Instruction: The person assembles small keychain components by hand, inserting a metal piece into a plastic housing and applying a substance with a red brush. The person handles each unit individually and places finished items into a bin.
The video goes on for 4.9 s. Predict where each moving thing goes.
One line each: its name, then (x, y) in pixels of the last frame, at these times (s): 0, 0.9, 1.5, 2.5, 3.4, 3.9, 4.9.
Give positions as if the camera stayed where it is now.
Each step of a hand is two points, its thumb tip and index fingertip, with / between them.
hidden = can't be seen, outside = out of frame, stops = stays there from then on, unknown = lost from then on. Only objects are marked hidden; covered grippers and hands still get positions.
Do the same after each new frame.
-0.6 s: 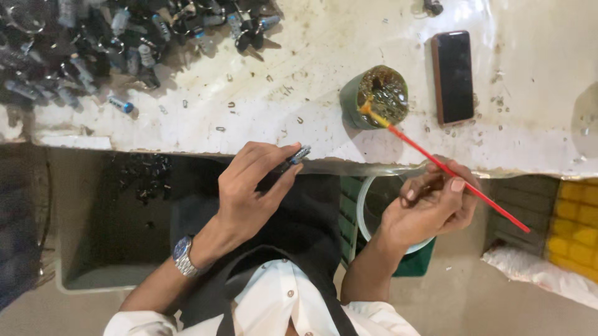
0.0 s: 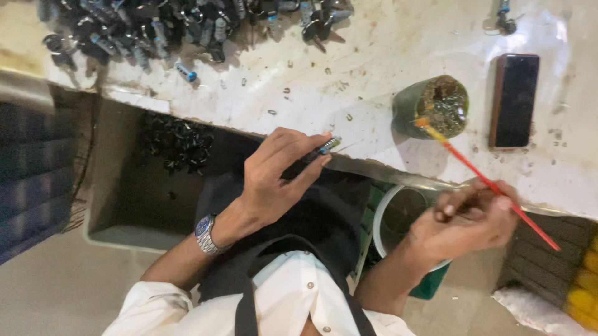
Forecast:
red brush: (488, 183) (491, 170) (491, 170) (500, 177) (477, 158) (487, 171) (487, 171)
small lock cylinder with black keys: (321, 150) (230, 93) (338, 160) (333, 163) (212, 147) hidden hidden
small lock cylinder with black keys: hidden hidden hidden hidden hidden (217, 49) (301, 128)
left hand: (315, 155)/(315, 133) (234, 95)/(229, 74) (332, 174)/(336, 148) (332, 174)/(336, 151) (233, 141)/(224, 119) (225, 42)/(216, 34) (308, 144)/(306, 115)
right hand: (503, 199)/(492, 184) (325, 150)/(332, 126) (356, 169)/(363, 164) (501, 181)/(504, 174) (491, 168)/(489, 165) (363, 155)/(368, 147) (342, 126)/(347, 121)

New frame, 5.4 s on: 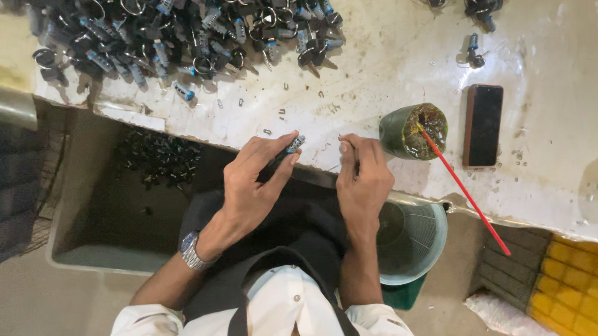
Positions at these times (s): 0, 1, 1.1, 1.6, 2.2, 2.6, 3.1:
red brush: (464, 191) (464, 191) (464, 191) (461, 191) (404, 205) (458, 191) (463, 193)
small lock cylinder with black keys: (291, 147) (325, 178) (325, 178) (325, 178) (320, 172) (192, 171) hidden
small lock cylinder with black keys: (200, 68) (200, 68) (200, 68) (200, 68) (200, 68) (200, 68) (250, 72)
left hand: (293, 157)/(292, 132) (320, 190)/(323, 170) (319, 191)/(323, 171) (323, 188)/(326, 168) (323, 181)/(324, 161) (212, 164)/(212, 142) (244, 108)/(235, 83)
right hand: (343, 144)/(344, 138) (334, 179)/(343, 174) (334, 183)/(343, 178) (453, 196)/(463, 187) (422, 216)/(421, 209) (450, 189)/(450, 182) (348, 160)/(353, 149)

